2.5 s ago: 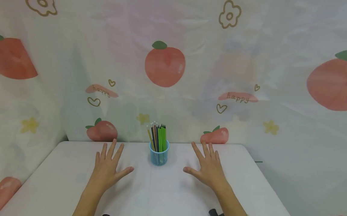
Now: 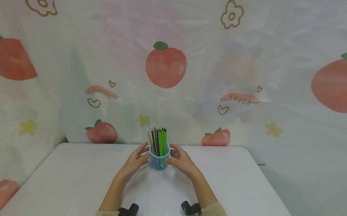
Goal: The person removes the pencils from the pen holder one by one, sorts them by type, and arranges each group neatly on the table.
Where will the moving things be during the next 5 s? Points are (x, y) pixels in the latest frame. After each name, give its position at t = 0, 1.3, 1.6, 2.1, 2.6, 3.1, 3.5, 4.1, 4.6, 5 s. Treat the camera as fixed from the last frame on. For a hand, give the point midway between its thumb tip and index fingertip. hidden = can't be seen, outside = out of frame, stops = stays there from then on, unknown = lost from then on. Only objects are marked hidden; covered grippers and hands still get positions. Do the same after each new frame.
blue pen holder: (159, 159) (160, 173) (160, 176) (161, 181) stops
green pencil: hidden hidden hidden hidden hidden (172, 164) (173, 161) (185, 155) (188, 156) (188, 159)
left hand: (155, 147) (160, 161) (160, 162) (162, 167) (164, 171) stops
right hand: (174, 151) (173, 163) (174, 164) (175, 168) (175, 161) (177, 160) (179, 156) (192, 145) stops

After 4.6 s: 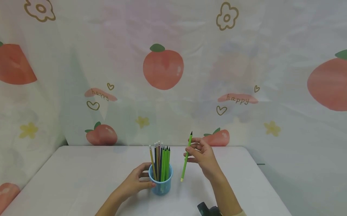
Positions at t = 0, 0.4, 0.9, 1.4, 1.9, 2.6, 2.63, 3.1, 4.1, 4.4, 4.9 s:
green pencil: (187, 157) (187, 159) (182, 166) (181, 174) (179, 179) (181, 183) stops
right hand: (193, 145) (192, 147) (187, 153) (184, 159) (183, 165) (184, 169) (184, 169) (184, 168) (174, 162) (174, 162) (176, 159)

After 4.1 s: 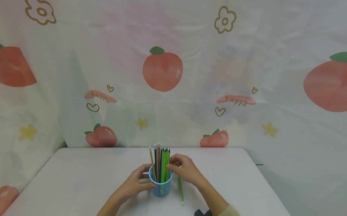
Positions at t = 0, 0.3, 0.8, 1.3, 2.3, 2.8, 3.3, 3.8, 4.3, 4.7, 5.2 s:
green pencil: (168, 166) (168, 166) (169, 165) (171, 163) (178, 155) (181, 155) (190, 153) (192, 161) (191, 169) (188, 173) (187, 179)
right hand: (173, 163) (174, 163) (175, 161) (177, 158) (185, 150) (188, 150) (196, 148) (198, 154) (196, 161) (193, 164) (191, 169)

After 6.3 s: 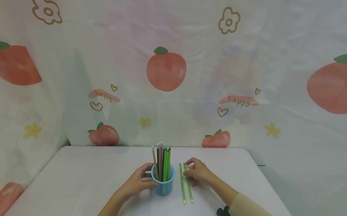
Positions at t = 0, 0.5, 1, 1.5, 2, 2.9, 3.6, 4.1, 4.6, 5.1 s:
green pencil: hidden (168, 165) (168, 165) (168, 165) (171, 163) (175, 158) (181, 153) (187, 153) (194, 157) (196, 163)
right hand: (190, 168) (183, 159) (176, 160) (175, 161) (177, 159) (182, 153) (189, 148) (194, 147) (199, 150) (201, 156)

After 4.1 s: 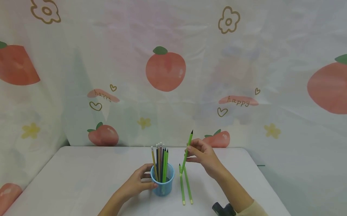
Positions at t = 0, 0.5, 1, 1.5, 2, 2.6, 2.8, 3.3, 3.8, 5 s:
green pencil: (187, 153) (193, 157) (195, 164) (195, 171) (194, 177) (194, 181) (194, 183) (194, 184) stops
right hand: (193, 147) (199, 151) (201, 157) (200, 163) (198, 168) (197, 171) (198, 172) (197, 174) (197, 174) (184, 160)

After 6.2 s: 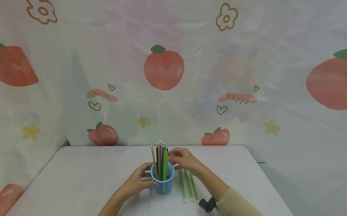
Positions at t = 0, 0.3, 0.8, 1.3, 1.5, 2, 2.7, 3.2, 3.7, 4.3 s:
green pencil: (166, 164) (166, 164) (169, 164) (171, 162) (171, 160) (174, 158) (182, 154) (188, 157) (193, 160) (199, 166)
right hand: (174, 156) (174, 156) (176, 156) (178, 153) (179, 151) (183, 147) (193, 144) (197, 144) (200, 147) (205, 152)

